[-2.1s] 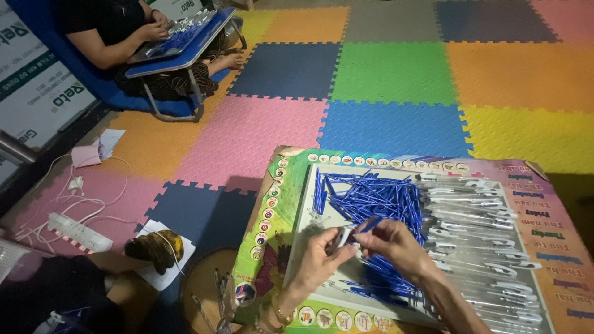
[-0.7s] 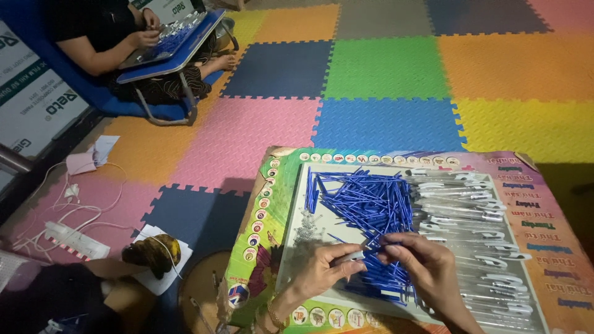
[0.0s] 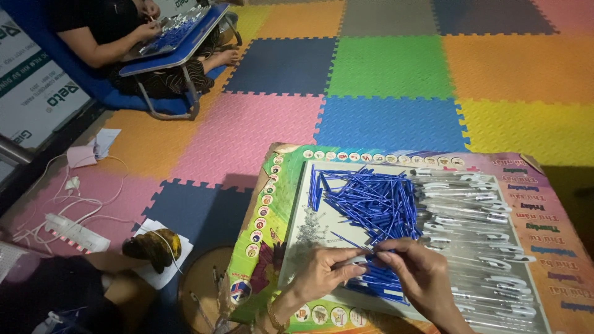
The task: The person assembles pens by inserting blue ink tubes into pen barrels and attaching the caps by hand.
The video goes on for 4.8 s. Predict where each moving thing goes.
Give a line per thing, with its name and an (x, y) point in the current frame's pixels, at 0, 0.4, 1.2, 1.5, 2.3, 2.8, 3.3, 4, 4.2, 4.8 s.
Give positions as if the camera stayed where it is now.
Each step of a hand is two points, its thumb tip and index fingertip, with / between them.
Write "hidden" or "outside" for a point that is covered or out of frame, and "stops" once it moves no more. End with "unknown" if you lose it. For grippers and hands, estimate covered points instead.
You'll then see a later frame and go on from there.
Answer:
clear pen barrel with white clip: (353, 261) (351, 260) (184, 270) hidden hidden hidden hidden hidden hidden hidden
left hand: (364, 270)/(371, 252) (360, 273)/(367, 262) (190, 268)/(186, 263) (196, 258)/(186, 254) (341, 237)/(339, 236) (354, 253)/(360, 245) (358, 251)/(360, 246) (356, 258)/(361, 253) (364, 258)/(364, 253) (370, 266)/(371, 258)
right hand: (381, 257)/(376, 247) (377, 258)/(380, 245) (366, 250)/(352, 235) (373, 246)/(357, 232) (391, 257)/(381, 241) (390, 261)/(371, 248) (410, 252)/(403, 241) (386, 263)/(377, 252) (389, 266)/(392, 254) (415, 252)/(406, 249)

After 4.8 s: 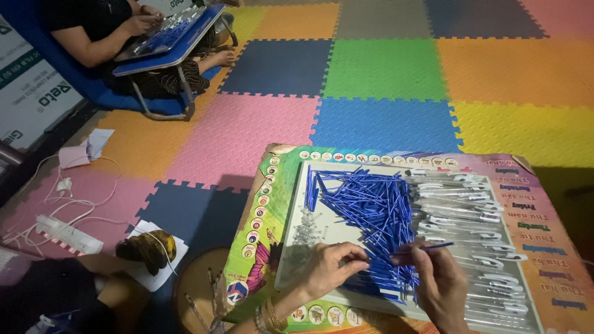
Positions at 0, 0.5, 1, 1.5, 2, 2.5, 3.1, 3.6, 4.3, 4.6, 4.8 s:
blue ink tube: (425, 248) (408, 247) (380, 254) (360, 240) (335, 218) (352, 222) hidden hidden hidden hidden hidden
clear pen barrel with white clip: hidden hidden hidden hidden (366, 251) (358, 250) (329, 226) (329, 238) (333, 244) (337, 248) (344, 251)
short blue pen cap piece: hidden hidden hidden hidden hidden hidden hidden hidden (372, 262) (377, 263) (389, 256)
left hand: (367, 268)/(368, 259) (366, 269)/(368, 259) (366, 268)/(369, 261) (361, 262)/(362, 255) (350, 237)/(350, 228) (358, 241)/(358, 229) (335, 232)/(340, 220) (342, 247)/(342, 239) (352, 254)/(351, 252) (357, 258)/(355, 256) (353, 260)/(362, 247)
right hand: (412, 253)/(402, 251) (401, 254)/(393, 253) (388, 259)/(383, 256) (451, 231)/(449, 206) (381, 263)/(378, 245) (356, 262)/(358, 243) (369, 251)/(367, 247) (378, 251)/(371, 246) (375, 280)/(372, 255) (380, 272)/(377, 261) (396, 262)/(390, 253)

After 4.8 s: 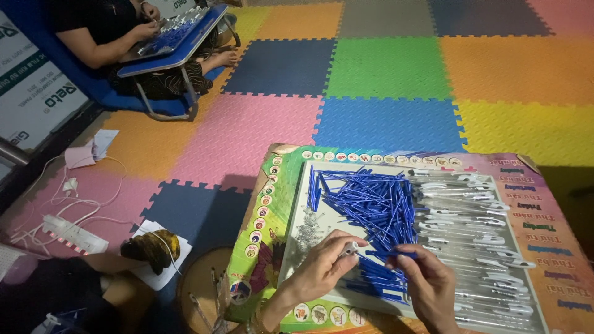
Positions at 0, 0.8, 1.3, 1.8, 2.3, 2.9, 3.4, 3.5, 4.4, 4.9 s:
clear pen barrel with white clip: (348, 250) (354, 260) (355, 261) (354, 259) (355, 259) (357, 260) (357, 257) (358, 260) (353, 256) (359, 254)
short blue pen cap piece: (394, 254) (387, 255) (386, 257) (381, 255) (381, 246) (375, 249) (374, 245) (376, 244) (401, 239) (416, 237)
left hand: (358, 258)/(367, 245) (360, 271)/(366, 250) (362, 270)/(366, 251) (360, 270)/(362, 252) (362, 270)/(367, 250) (361, 271)/(368, 255) (354, 265)/(368, 261) (350, 266)/(369, 265) (344, 256)/(346, 266) (357, 264)/(368, 245)
right hand: (401, 261)/(394, 251) (396, 262)/(388, 250) (386, 262)/(382, 255) (384, 259)/(378, 251) (380, 255)/(394, 238) (381, 252)/(375, 250) (376, 252)/(375, 239) (376, 253)/(373, 244) (362, 248)/(360, 242) (430, 227)/(425, 227)

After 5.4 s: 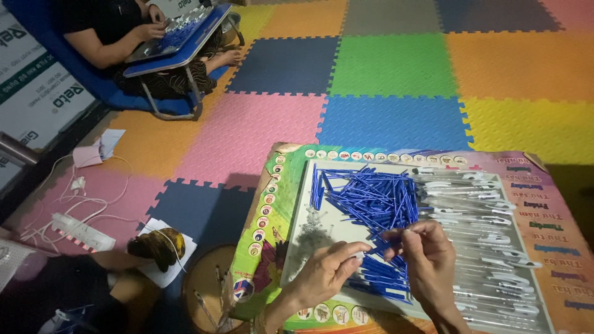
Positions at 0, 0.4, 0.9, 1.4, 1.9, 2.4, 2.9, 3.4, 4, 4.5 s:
clear pen barrel with white clip: (354, 257) (342, 252) (347, 255) (347, 255) (347, 256) (345, 255) (346, 256) (347, 254) (347, 253) (352, 249)
short blue pen cap piece: (390, 241) (413, 229) (382, 243) (373, 249) (371, 250) (370, 249) (372, 248) (371, 247) hidden hidden
left hand: (358, 262)/(369, 246) (349, 256)/(356, 245) (356, 263)/(363, 244) (354, 263)/(361, 245) (354, 264)/(359, 245) (354, 262)/(356, 245) (352, 263)/(354, 248) (353, 262)/(357, 247) stops
right hand: (406, 234)/(404, 235) (414, 233)/(410, 227) (398, 238)/(396, 233) (390, 244)/(386, 238) (382, 247)/(379, 244) (373, 249)/(372, 247) (371, 249)/(372, 248) (370, 248)/(373, 244) (370, 252)/(374, 237) (374, 254)/(369, 242)

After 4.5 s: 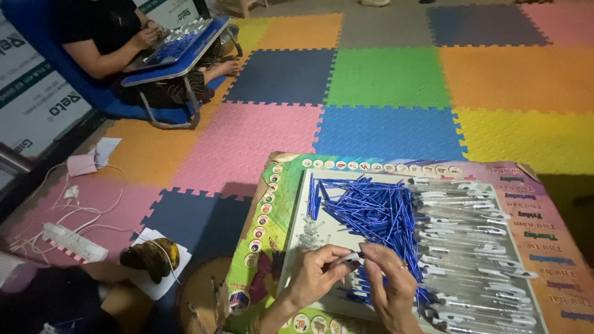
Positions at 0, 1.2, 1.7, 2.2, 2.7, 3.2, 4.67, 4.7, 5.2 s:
clear pen barrel with white clip: (347, 259) (337, 265) (164, 259) hidden hidden hidden hidden hidden hidden
blue ink tube: hidden hidden hidden hidden hidden (404, 262) (377, 273) (376, 274) (363, 259)
left hand: (352, 267)/(353, 254) (329, 272)/(339, 259) (172, 264)/(173, 257) (190, 268)/(184, 261) (325, 252)/(322, 242) (334, 252)/(340, 248) (359, 279)/(368, 265) (357, 279)/(368, 266) (362, 272)/(363, 264)
right hand: (369, 263)/(364, 251) (371, 274)/(367, 247) (374, 261)/(370, 246) (396, 258)/(394, 254) (385, 284)/(376, 281) (389, 268)/(385, 262) (378, 279)/(376, 273) (376, 282)/(374, 273) (455, 283)/(453, 266)

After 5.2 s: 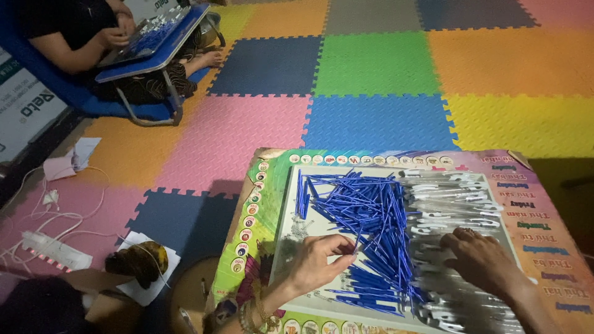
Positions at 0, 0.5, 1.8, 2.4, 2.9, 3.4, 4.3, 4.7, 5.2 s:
blue ink tube: (356, 244) (338, 224) (319, 215) (306, 198) hidden hidden hidden hidden hidden
clear pen barrel with white clip: hidden (384, 248) (385, 243) (338, 229) (355, 242) (365, 247) (373, 264) (372, 268) (373, 263)
short blue pen cap piece: hidden hidden hidden hidden hidden (390, 250) (400, 250) (390, 260) (404, 250)
left hand: (355, 257)/(356, 249) (355, 242)/(355, 237) (352, 232)/(353, 229) (339, 232)/(344, 221) (356, 246)/(360, 224) (371, 259)/(375, 236) (369, 268)/(385, 250) (367, 271)/(386, 256) (372, 277)/(379, 260)
right hand: (447, 264)/(444, 248) (420, 253)/(414, 249) (424, 249)/(422, 252) (369, 267)/(369, 248) (372, 268)/(374, 264) (394, 267)/(388, 251) (403, 250)/(402, 256) (389, 264)/(392, 256) (406, 252)/(397, 249)

